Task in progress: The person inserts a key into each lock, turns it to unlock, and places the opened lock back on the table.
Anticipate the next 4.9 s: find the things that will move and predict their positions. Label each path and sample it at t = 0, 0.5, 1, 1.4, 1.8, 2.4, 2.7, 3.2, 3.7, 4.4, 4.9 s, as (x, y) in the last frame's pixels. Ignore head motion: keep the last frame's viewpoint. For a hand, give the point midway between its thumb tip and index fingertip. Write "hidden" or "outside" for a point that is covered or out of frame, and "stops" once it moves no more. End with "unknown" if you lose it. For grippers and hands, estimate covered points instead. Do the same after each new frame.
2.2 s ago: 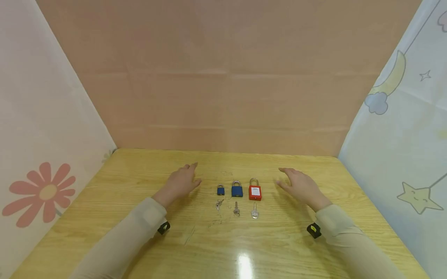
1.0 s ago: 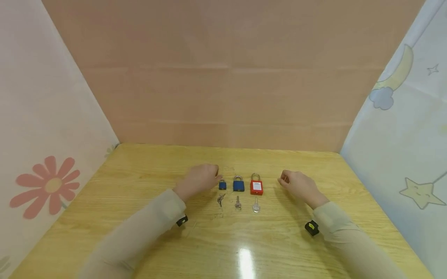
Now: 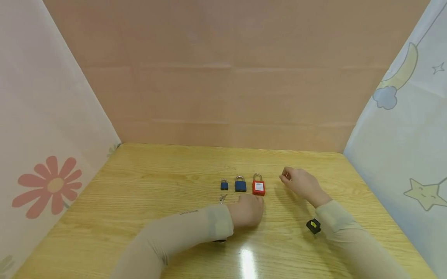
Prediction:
large silver key: hidden hidden hidden (287, 192) (289, 192) (286, 206) (285, 213) (282, 226) hidden hidden hidden
left hand: (260, 211) (261, 214) (264, 212) (287, 208) (293, 208) (296, 217) (284, 228) (285, 225) (288, 228) (279, 229) (275, 233)

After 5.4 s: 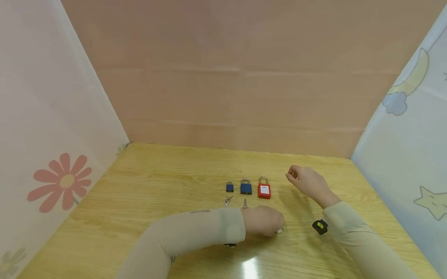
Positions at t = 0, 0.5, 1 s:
large silver key: (280, 230) (277, 226) (275, 223)

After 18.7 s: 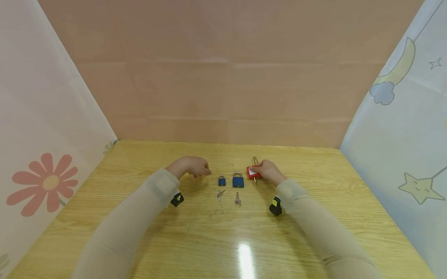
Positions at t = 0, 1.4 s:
right hand: (258, 172) (270, 164)

